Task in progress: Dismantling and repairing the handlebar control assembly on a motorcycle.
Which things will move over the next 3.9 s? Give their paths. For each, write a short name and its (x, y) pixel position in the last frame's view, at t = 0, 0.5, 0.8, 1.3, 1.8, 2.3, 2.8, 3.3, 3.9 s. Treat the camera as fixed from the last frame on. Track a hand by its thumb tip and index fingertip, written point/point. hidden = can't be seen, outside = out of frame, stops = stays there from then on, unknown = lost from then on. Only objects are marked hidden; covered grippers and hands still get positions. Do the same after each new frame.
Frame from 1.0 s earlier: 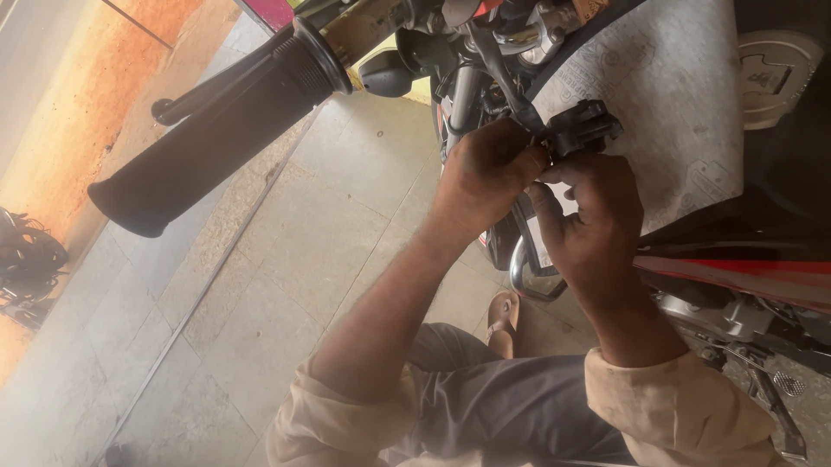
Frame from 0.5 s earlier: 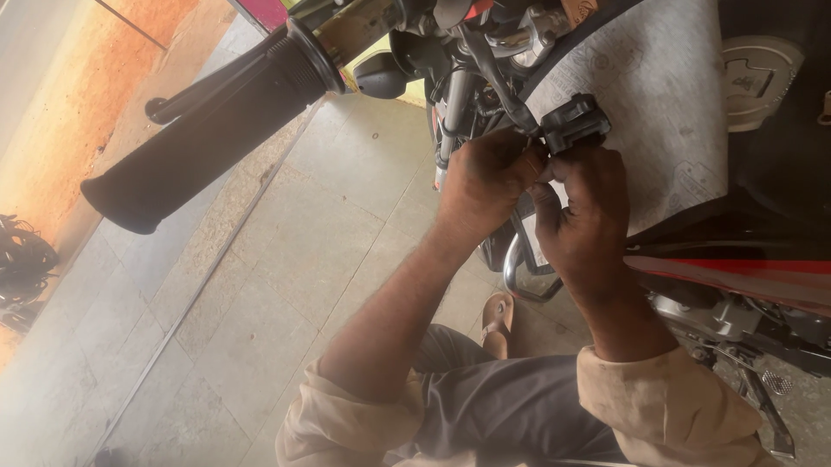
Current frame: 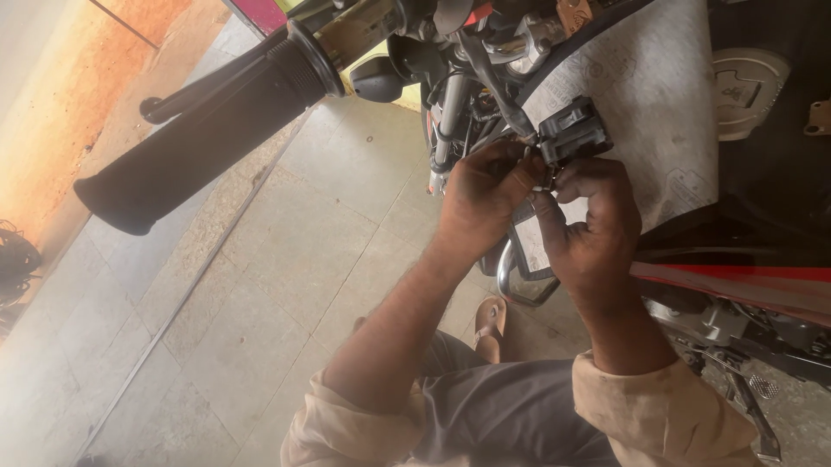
black handlebar switch housing: (573, 132) (565, 143) (551, 156) (545, 153) (534, 138) (536, 133) (543, 132) (542, 133) (550, 131)
left hand: (536, 164)/(538, 158) (523, 167)/(531, 161) (507, 174)/(531, 163) (502, 170)/(520, 161) (495, 159)/(512, 146) (498, 151)/(517, 143) (506, 151)/(520, 143) (506, 150)/(522, 137) (505, 140)/(518, 129)
right hand: (536, 191)/(571, 184) (546, 208)/(567, 196) (642, 274)/(640, 250) (662, 463)/(649, 418) (594, 466)/(589, 437) (514, 429)/(506, 427) (690, 321)/(689, 262) (687, 308)/(686, 247) (633, 381)/(639, 354)

